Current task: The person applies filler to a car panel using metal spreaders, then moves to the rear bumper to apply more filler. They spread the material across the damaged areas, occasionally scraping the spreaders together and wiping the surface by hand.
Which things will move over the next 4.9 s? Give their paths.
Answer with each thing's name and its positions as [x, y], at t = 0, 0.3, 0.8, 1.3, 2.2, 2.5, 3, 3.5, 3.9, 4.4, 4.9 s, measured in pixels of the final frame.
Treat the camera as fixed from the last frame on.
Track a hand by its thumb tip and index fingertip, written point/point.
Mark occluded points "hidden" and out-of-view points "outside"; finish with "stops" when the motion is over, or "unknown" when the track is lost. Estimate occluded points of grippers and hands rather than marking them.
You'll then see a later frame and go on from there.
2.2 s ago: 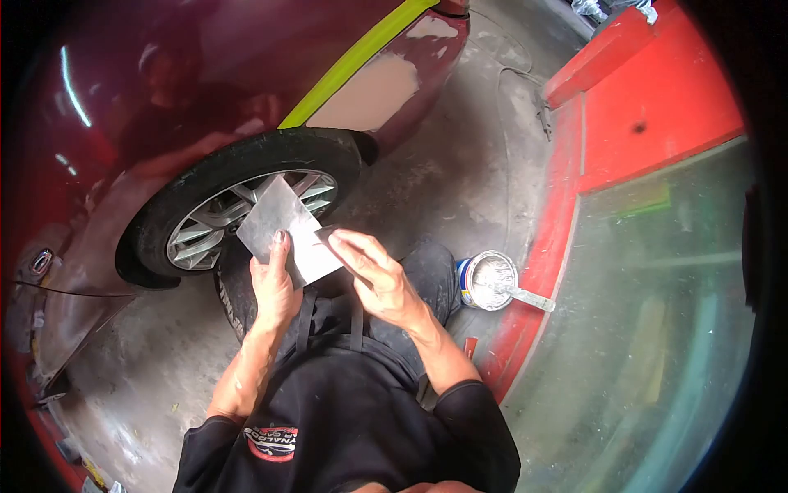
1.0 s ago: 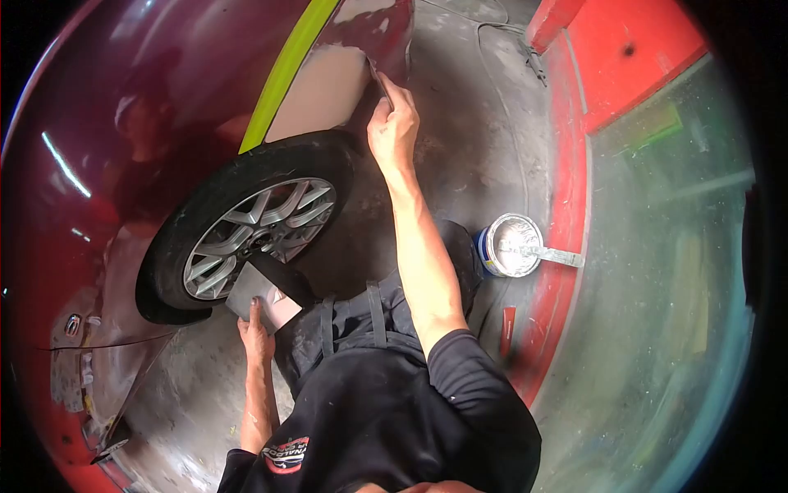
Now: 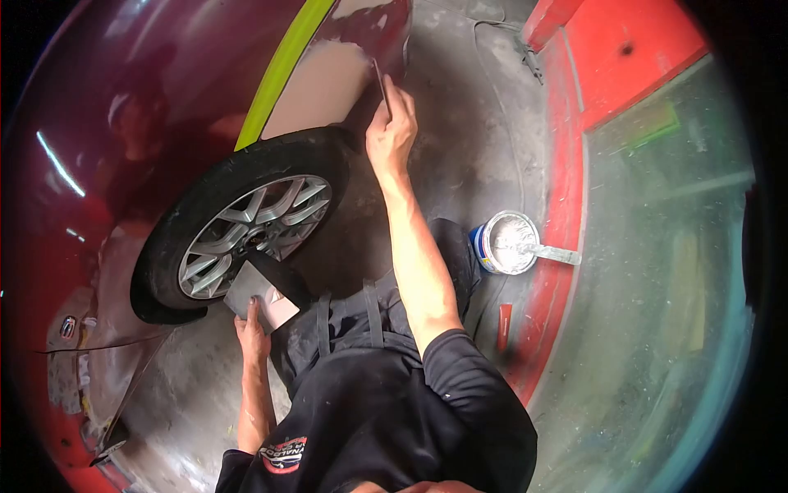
metal filler spreader: [260, 296] [259, 296] [259, 297] [259, 296] [258, 296] [261, 295] [260, 297] [263, 296] [262, 310] [254, 337] hidden
metal filler spreader: [383, 90] [356, 100] [341, 150] [367, 82] [398, 183] [384, 221] [381, 223] [328, 152] [367, 228] [401, 257] [545, 372]
left hand: [251, 298]/[254, 294] [251, 299]/[254, 295] [254, 298]/[256, 294] [253, 299]/[256, 294] [251, 299]/[255, 293] [254, 300]/[257, 293] [251, 302]/[256, 293] [254, 301]/[257, 292] [257, 311]/[257, 301] [247, 338]/[256, 328] unknown
right hand: [388, 103]/[388, 77] [359, 114]/[359, 84] [336, 171]/[330, 139] [372, 99]/[372, 69] [397, 191]/[400, 179] [385, 224]/[385, 211] [385, 227]/[388, 212] [346, 155]/[337, 145] [379, 230]/[371, 223] [403, 261]/[405, 252] [560, 367]/[557, 363]

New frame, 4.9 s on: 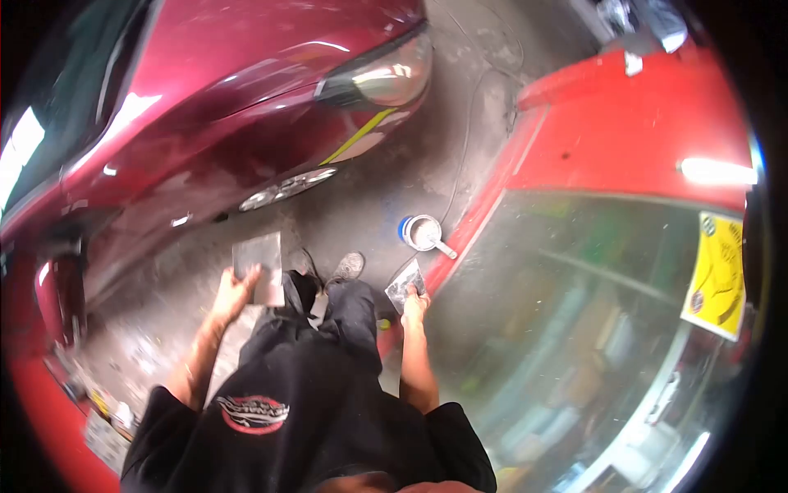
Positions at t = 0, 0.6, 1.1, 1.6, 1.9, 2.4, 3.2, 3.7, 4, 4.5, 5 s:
metal filler spreader: [259, 269] [205, 373] outside [167, 407] [130, 406] [126, 448] [131, 489] [126, 491] [111, 479] [93, 460] [75, 442]
metal filler spreader: [405, 285] [404, 251] [383, 250] [316, 265] [187, 344] [100, 436] [122, 488] [110, 467] [101, 460] [86, 446] [65, 436]
right hand: [410, 284]/[411, 284] [409, 251]/[414, 243] [385, 251]/[388, 240] [321, 269]/[320, 257] [195, 348]/[182, 340] [103, 430]/[100, 441] [123, 482]/outside [106, 462]/[109, 467] [98, 461]/[101, 461] [85, 441]/[86, 447] [69, 439]/[68, 442]

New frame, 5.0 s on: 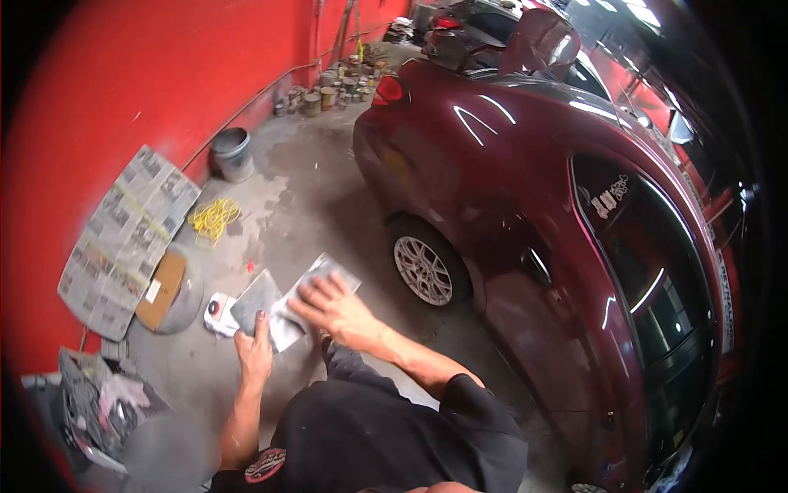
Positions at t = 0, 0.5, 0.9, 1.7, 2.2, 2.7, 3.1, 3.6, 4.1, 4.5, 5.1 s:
metal filler spreader: [267, 311] [209, 162] [232, 104] [322, 55] [346, 51] [388, 35] [411, 42] [427, 52] [430, 73] [429, 84] [424, 81]
metal filler spreader: [320, 288] [242, 123] [264, 111] [336, 58] [357, 55] [398, 39] [418, 47] [431, 60] [420, 74] [418, 86] [415, 86]
left hand: [261, 319]/[263, 319] [197, 156]/[204, 160] [228, 99]/[231, 102] [322, 53]/[323, 56] [345, 49]/[347, 52] [388, 33]/[389, 36] [412, 39]/[414, 43] [429, 51]/[430, 55] [430, 72]/[429, 76] [429, 82]/[429, 84] [425, 79]/[424, 84]
right hand: [320, 320]/[293, 300] [258, 141]/[238, 120] [270, 119]/[261, 110] [343, 59]/[336, 58] [352, 62]/[349, 71] [386, 28]/[384, 33] [385, 49]/[385, 56] [411, 75]/[411, 81] [415, 69]/[418, 74] [416, 84]/[409, 90] [414, 97]/[411, 102]

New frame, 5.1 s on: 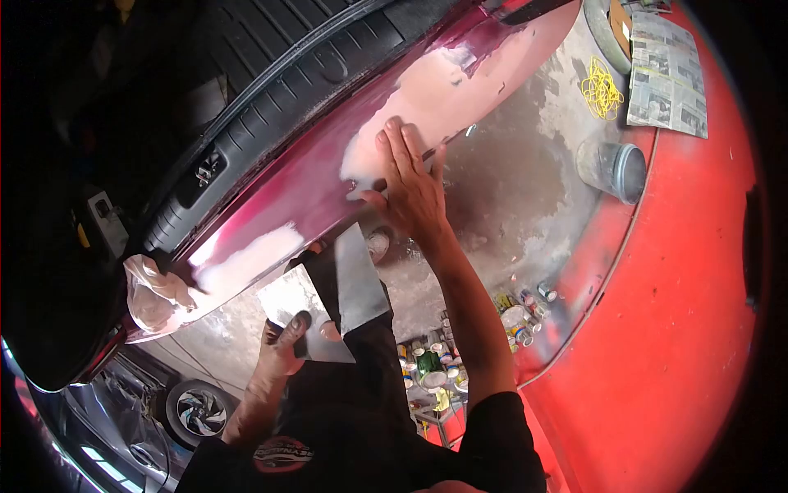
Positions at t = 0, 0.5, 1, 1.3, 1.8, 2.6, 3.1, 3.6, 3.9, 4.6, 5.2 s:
metal filler spreader: [304, 314] [311, 314] [308, 311] [305, 310] [302, 308] [326, 312] [354, 294] [314, 228] [307, 171] [250, 122] [227, 136]
metal filler spreader: [348, 279] [357, 279] [354, 277] [355, 273] [353, 274] [380, 283] [419, 262] [447, 244] [438, 244] [388, 237] [452, 100]
left hand: [298, 321]/[299, 299] [303, 318]/[303, 298] [302, 316]/[302, 292] [300, 316]/[299, 293] [297, 315]/[300, 291] [322, 319]/[322, 295] [357, 298]/[358, 280] [303, 234]/[313, 221] [302, 179]/[319, 174] [237, 134]/[252, 128] [202, 134]/[234, 127]
right hand: [358, 192]/[382, 132] [360, 177]/[384, 118] [351, 164]/[376, 102] [372, 193]/[397, 135] [342, 185]/[366, 121] [344, 173]/[374, 116] [450, 288]/[416, 259] [449, 265]/[451, 245] [420, 261]/[416, 232] [406, 257]/[375, 218] [458, 137]/[466, 75]

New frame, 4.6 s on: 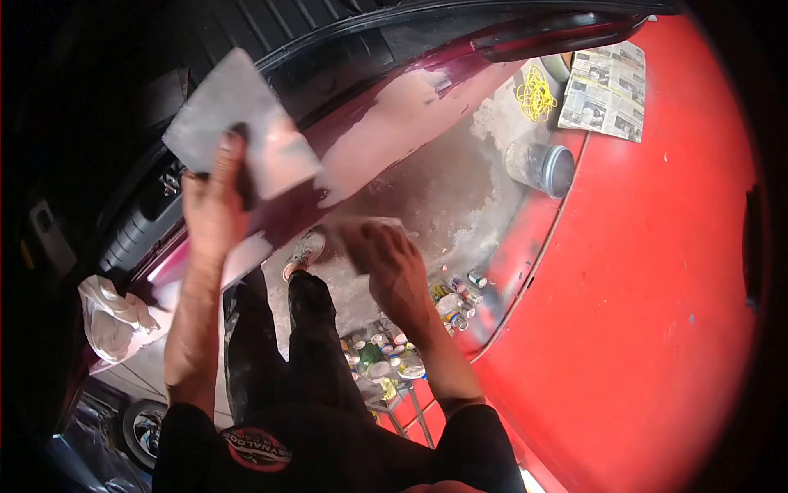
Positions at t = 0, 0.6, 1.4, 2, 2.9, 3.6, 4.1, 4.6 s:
metal filler spreader: [241, 128] [208, 142] [201, 138] [203, 139] [201, 140] [226, 103] [262, 73] [259, 88]
metal filler spreader: [367, 244] [431, 123] [423, 155] [419, 150] [416, 156] [430, 226] [476, 199] [474, 222]
left hand: [228, 141]/[239, 134] [181, 138]/[214, 131] [177, 133]/[212, 136] [179, 136]/[213, 135] [176, 136]/[208, 134] [201, 91]/[237, 98] [236, 65]/[262, 47] unknown
right hand: [382, 261]/[357, 227] [431, 155]/[448, 103] [400, 129]/[438, 75] [397, 124]/[444, 78] [394, 123]/[436, 78] [451, 223]/[446, 205] [485, 212]/[497, 196] unknown

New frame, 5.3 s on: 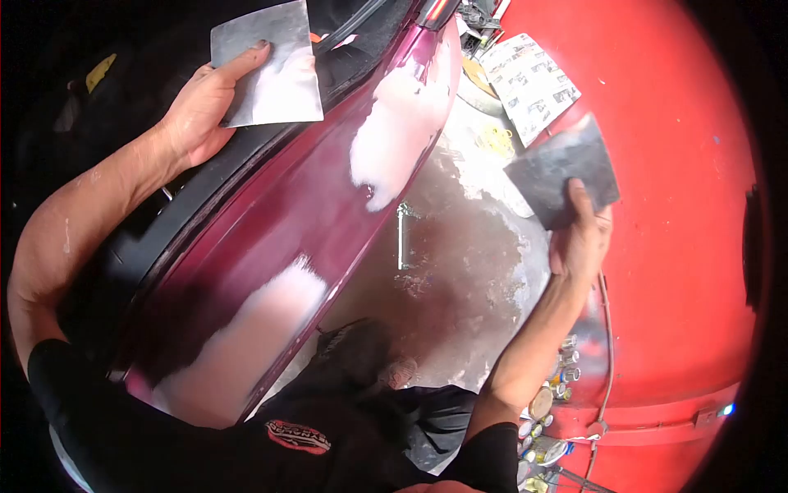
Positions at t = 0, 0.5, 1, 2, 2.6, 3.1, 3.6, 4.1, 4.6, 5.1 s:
metal filler spreader: [267, 65] [263, 63] [265, 65] [284, 105] [270, 84] [270, 60] [252, 57] [253, 61] [259, 61] [260, 63]
metal filler spreader: [564, 173] [418, 68] [419, 86] [466, 82] [402, 114] [365, 112] [416, 66] [408, 74] [402, 94] [412, 79]
left hand: [264, 47]/[281, 58] [263, 42]/[290, 58] [266, 41]/[289, 58] [249, 55]/[268, 57] [264, 58]/[282, 60] [276, 57]/[295, 72] [253, 41]/[278, 48] [258, 41]/[280, 51] stops
right hand: [577, 181]/[584, 162] [445, 91]/[428, 64] [431, 108]/[413, 79] [471, 92]/[460, 68] [419, 141]/[391, 104] [369, 142]/[335, 100] [457, 103]/[431, 64] [429, 91]/[413, 69] [424, 109]/[403, 86] [420, 100]/[412, 73]

